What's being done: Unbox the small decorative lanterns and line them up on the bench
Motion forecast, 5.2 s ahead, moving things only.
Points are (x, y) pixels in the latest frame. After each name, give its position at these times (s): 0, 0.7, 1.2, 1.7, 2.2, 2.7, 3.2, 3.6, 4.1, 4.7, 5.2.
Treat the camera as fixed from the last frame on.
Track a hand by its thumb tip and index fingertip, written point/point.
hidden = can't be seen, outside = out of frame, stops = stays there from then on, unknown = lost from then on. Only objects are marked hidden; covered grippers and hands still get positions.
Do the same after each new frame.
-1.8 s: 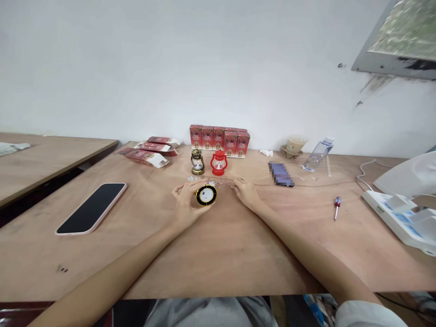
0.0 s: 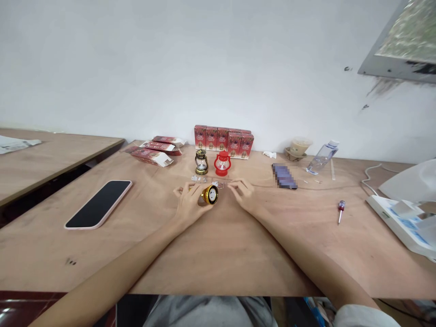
shiny gold lantern: (208, 193) (209, 197) (210, 197) (211, 197) (211, 198) (210, 198) (210, 200) (210, 202) (210, 201) (212, 203) (205, 190)
small white battery cover: (213, 193) (215, 197) hidden hidden hidden (216, 199) (216, 200) (218, 202) (218, 201) (225, 205) (231, 208)
left hand: (212, 200)/(211, 187) (212, 203)/(213, 189) (211, 202)/(212, 189) (213, 200)/(214, 190) (214, 201)/(214, 190) (212, 203)/(212, 190) (212, 204)/(213, 191) (213, 206)/(214, 194) (212, 206)/(214, 194) (215, 206)/(217, 194) (207, 195)/(207, 183)
right hand: (230, 186)/(227, 187) (218, 201)/(214, 202) (218, 202)/(217, 205) (219, 202)/(219, 205) (218, 203)/(218, 205) (217, 202)/(216, 194) (216, 205)/(215, 195) (216, 205)/(215, 196) (215, 206)/(213, 196) (221, 199)/(216, 198) (229, 201)/(228, 198)

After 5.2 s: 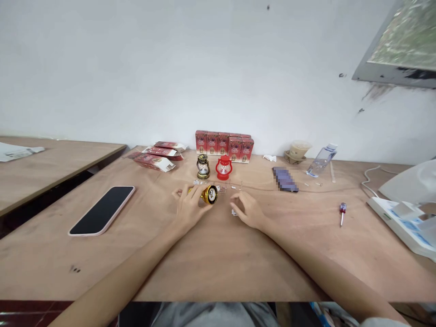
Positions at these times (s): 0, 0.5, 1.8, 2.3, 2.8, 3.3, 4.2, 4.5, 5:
shiny gold lantern: (207, 194) (206, 193) (206, 193) (207, 193) (213, 203) stops
small white battery cover: (234, 213) hidden (235, 184) stops
left hand: (209, 199)/(209, 187) (209, 197)/(208, 185) (209, 198)/(208, 185) (210, 198)/(209, 186) (214, 205)/(217, 194) (215, 207)/(214, 200) stops
right hand: (231, 205)/(229, 202) (239, 184)/(234, 184) (239, 192)/(232, 188) (239, 190)/(234, 187) (221, 203)/(220, 205) (220, 207)/(219, 209) (221, 206)/(218, 202) stops

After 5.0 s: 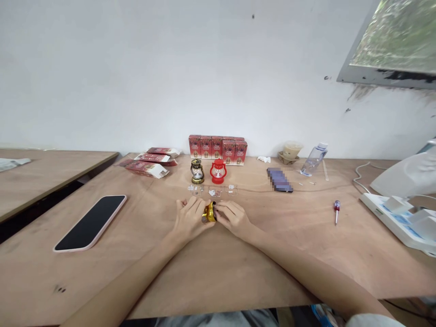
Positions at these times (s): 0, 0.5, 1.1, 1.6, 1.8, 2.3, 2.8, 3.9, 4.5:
right hand: (218, 211)/(214, 210) (218, 214)/(214, 212) (219, 211)/(214, 209) (217, 211)/(215, 211) (217, 210)/(214, 211) (217, 211)/(215, 209) (216, 211)/(216, 209) (218, 210)/(215, 209) (223, 202)/(221, 201)

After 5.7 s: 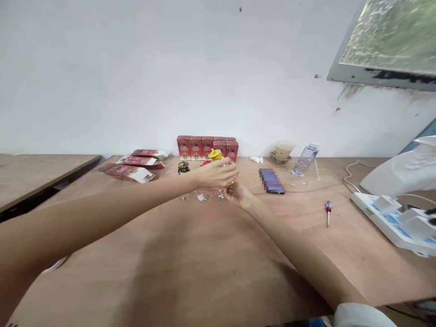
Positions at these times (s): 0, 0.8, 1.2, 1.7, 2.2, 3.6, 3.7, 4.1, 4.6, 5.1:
red cardboard lantern box: (219, 146) (219, 146) (219, 146) (219, 146) (221, 149) (209, 204) (206, 207) (205, 211) (203, 214) (202, 214)
left hand: (230, 176)/(236, 181) (239, 174)/(241, 169) (227, 183)/(227, 180) (239, 157)/(237, 146) (220, 151)/(220, 142) (187, 210)/(186, 196) (186, 211)/(187, 198) (187, 218)/(184, 207) (184, 225)/(182, 211) (183, 226)/(182, 212)
right hand: (225, 182)/(222, 183) (227, 191)/(218, 190) (224, 193)/(218, 193) (225, 192)/(217, 189) (226, 189)/(221, 186) (227, 203)/(227, 192) (226, 203)/(225, 192) (225, 204)/(224, 193) (222, 205)/(221, 194) (222, 207)/(221, 194)

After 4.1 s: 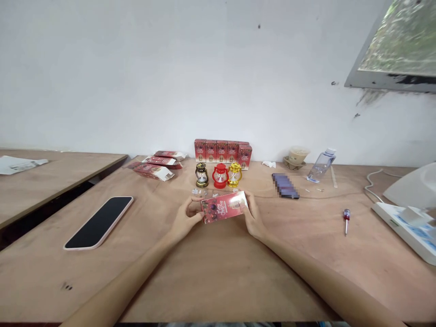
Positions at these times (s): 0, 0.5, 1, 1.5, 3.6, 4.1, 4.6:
red cardboard lantern box: (224, 206) (222, 209) (221, 209) (228, 203) (231, 202) (284, 177) (285, 172)
shiny gold lantern: hidden hidden hidden (211, 203) (208, 199) (241, 172) (250, 178)
left hand: (208, 212)/(203, 203) (204, 218)/(201, 206) (203, 219)/(202, 207) (199, 206)/(196, 201) (198, 197)/(198, 201) (236, 152)/(236, 159) (255, 160)/(258, 167)
right hand: (242, 202)/(240, 192) (239, 203)/(237, 193) (238, 204)/(237, 193) (246, 196)/(241, 194) (247, 199)/(245, 193) (299, 191)/(299, 190) (291, 186)/(293, 192)

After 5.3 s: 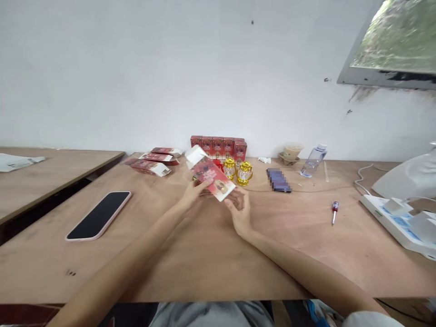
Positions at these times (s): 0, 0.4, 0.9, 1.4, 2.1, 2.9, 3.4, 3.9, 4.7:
red cardboard lantern box: (212, 177) (194, 190) (197, 192) (197, 191) (196, 191) (198, 193) (196, 197) (196, 189) (192, 190)
left hand: (214, 181)/(213, 179) (197, 194)/(194, 187) (200, 196)/(196, 188) (197, 192)/(195, 188) (186, 187)/(197, 187) (190, 187)/(201, 191) (187, 188)/(198, 189) (187, 185)/(195, 190) (188, 195)/(188, 188)
right hand: (225, 200)/(233, 191) (206, 213)/(218, 196) (208, 213)/(221, 198) (210, 209)/(222, 207) (214, 215)/(205, 204) (215, 217)/(203, 208) (212, 222)/(206, 216) (215, 215)/(207, 203) (216, 216)/(211, 212)

